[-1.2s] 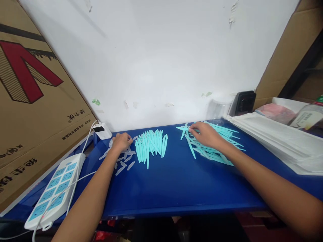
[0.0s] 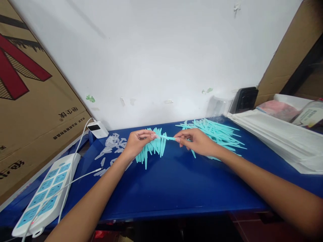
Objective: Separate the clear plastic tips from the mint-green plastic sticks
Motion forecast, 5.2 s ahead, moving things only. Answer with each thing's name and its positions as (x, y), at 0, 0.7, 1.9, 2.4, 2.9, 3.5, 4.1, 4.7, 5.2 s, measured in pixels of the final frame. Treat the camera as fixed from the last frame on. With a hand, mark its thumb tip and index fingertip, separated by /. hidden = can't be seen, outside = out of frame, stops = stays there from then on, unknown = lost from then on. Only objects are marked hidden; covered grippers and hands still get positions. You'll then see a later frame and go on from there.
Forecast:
mint-green plastic stick: (169, 138) (168, 145) (159, 143) hidden hidden hidden hidden hidden hidden
bunch of mint-green plastic sticks: hidden hidden hidden (161, 139) (164, 135) (170, 129) (170, 133) stops
clear plastic tip: hidden hidden hidden hidden hidden hidden hidden (133, 129) (145, 130)
left hand: (156, 136)/(155, 134) (163, 143)/(162, 141) (127, 136)/(123, 138) (127, 135)/(124, 138) (128, 135)/(124, 138) (125, 136)/(124, 137) (133, 136)/(133, 137) (133, 131)/(135, 130) (145, 130)/(143, 128)
right hand: (176, 140)/(174, 143) (171, 149)/(171, 152) (153, 140)/(166, 141) (164, 146)/(166, 142) unknown

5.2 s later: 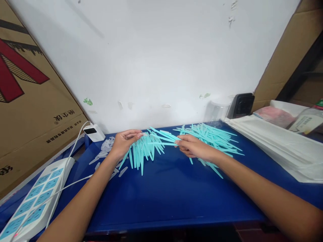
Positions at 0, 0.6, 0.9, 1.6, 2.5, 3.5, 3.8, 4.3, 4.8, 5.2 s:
bunch of mint-green plastic sticks: (166, 138) (165, 139) (164, 140) (170, 131) (171, 131) (169, 132) (168, 133) (166, 136) (175, 129) (170, 132)
clear plastic tip: (143, 134) (147, 137) (150, 139) hidden hidden hidden hidden hidden hidden hidden
clear plastic tip: hidden hidden hidden hidden (136, 137) (148, 137) (152, 139) (154, 143) hidden hidden
left hand: (142, 135)/(141, 132) (145, 137)/(145, 134) (149, 141)/(149, 140) (127, 137)/(126, 137) (137, 138)/(136, 139) (146, 140)/(146, 136) (150, 143)/(149, 139) (155, 147)/(155, 143) (118, 139)/(120, 137) (125, 143)/(122, 144)
right hand: (174, 141)/(185, 145) (175, 142)/(183, 147) (173, 144)/(181, 149) (177, 135)/(183, 143) (179, 134)/(185, 141) (178, 135)/(183, 141) (177, 136)/(182, 143) (174, 139)/(181, 147) (180, 132)/(187, 139) (179, 136)/(184, 141)

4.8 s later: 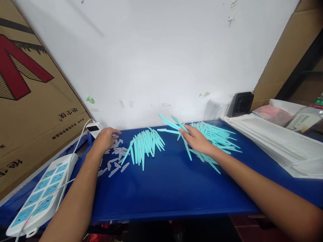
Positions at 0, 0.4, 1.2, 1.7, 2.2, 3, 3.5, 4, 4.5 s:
bunch of mint-green plastic sticks: (174, 126) (170, 130) (167, 136) (164, 138) (164, 141) (163, 142) (167, 139) (166, 141) (164, 145)
clear plastic tip: hidden (124, 141) (141, 133) (143, 134) (147, 136) hidden hidden hidden hidden
clear plastic tip: hidden hidden hidden hidden hidden hidden hidden (127, 144) (149, 136)
left hand: (119, 136)/(121, 135) (126, 141)/(122, 142) (140, 134)/(141, 133) (141, 136)/(141, 132) (146, 138)/(145, 135) (145, 137)/(146, 131) (127, 147)/(125, 145) (131, 146)/(125, 146) (146, 137)/(148, 136)
right hand: (178, 130)/(186, 136) (178, 133)/(183, 138) (174, 137)/(183, 142) (174, 138)/(183, 145) (173, 141)/(182, 147) (172, 142)/(181, 148) (175, 138)/(178, 145) (174, 141)/(176, 148) (173, 146)/(172, 153)

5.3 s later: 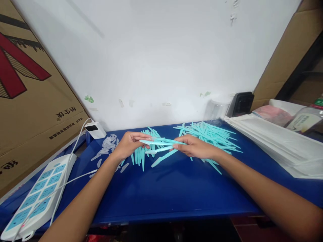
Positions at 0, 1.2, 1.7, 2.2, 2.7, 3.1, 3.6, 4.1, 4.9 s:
bunch of mint-green plastic sticks: (164, 147) (162, 157) (165, 152) (166, 153) (164, 153) (164, 149) stops
clear plastic tip: (152, 138) (153, 151) hidden hidden hidden hidden hidden hidden hidden
clear plastic tip: hidden hidden hidden (127, 164) (141, 144) (150, 140) (153, 139) (156, 141) (157, 140)
left hand: (151, 141)/(153, 139) (153, 154)/(157, 152) (140, 144)/(140, 145) (127, 167)/(126, 165) (144, 144)/(142, 145) (149, 140)/(149, 140) (151, 140)/(151, 140) (154, 143)/(152, 143) (157, 140)/(157, 140)
right hand: (173, 147)/(173, 153) (174, 157)/(178, 165) (175, 151)/(177, 159) (175, 152)/(180, 159) (175, 154)/(180, 160) (175, 150)/(175, 157) (174, 148)/(172, 154) stops

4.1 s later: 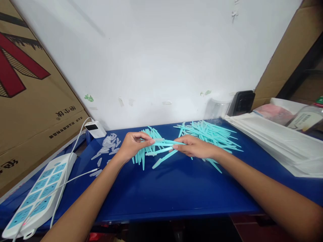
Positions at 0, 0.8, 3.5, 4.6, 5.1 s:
bunch of mint-green plastic sticks: (164, 147) (164, 145) (173, 131) (171, 143) (168, 145)
left hand: (155, 142)/(152, 142) (157, 139)/(157, 139) (196, 152)/(211, 141) (165, 127)/(173, 131) (166, 134)/(177, 132)
right hand: (174, 147)/(173, 154) (172, 146)/(174, 153) (177, 133)/(183, 140) (170, 147)/(172, 156) (168, 150)/(172, 157)

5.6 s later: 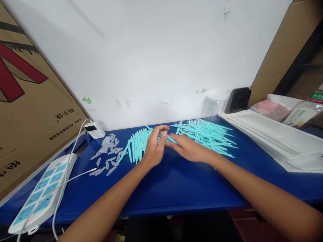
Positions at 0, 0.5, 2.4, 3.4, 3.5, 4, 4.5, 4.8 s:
bunch of mint-green plastic sticks: hidden hidden (154, 139) (153, 139) (157, 141) (162, 136) (162, 133) (161, 131)
clear plastic tip: hidden hidden (121, 146) (123, 138) (125, 135) (138, 134) (144, 135) (143, 134)
left hand: (166, 133)/(170, 129) (167, 133)/(166, 129) (124, 148)/(117, 150) (125, 139)/(121, 143) (127, 137)/(123, 141) (141, 136)/(140, 138) (144, 135)/(146, 136) (143, 135)/(144, 135)
right hand: (167, 143)/(170, 145) (204, 123)/(209, 125) (162, 137)/(167, 139) (159, 148)/(163, 146) (164, 149)/(167, 147) (171, 142)/(178, 145) (169, 137)/(173, 142) (170, 133)/(174, 140)

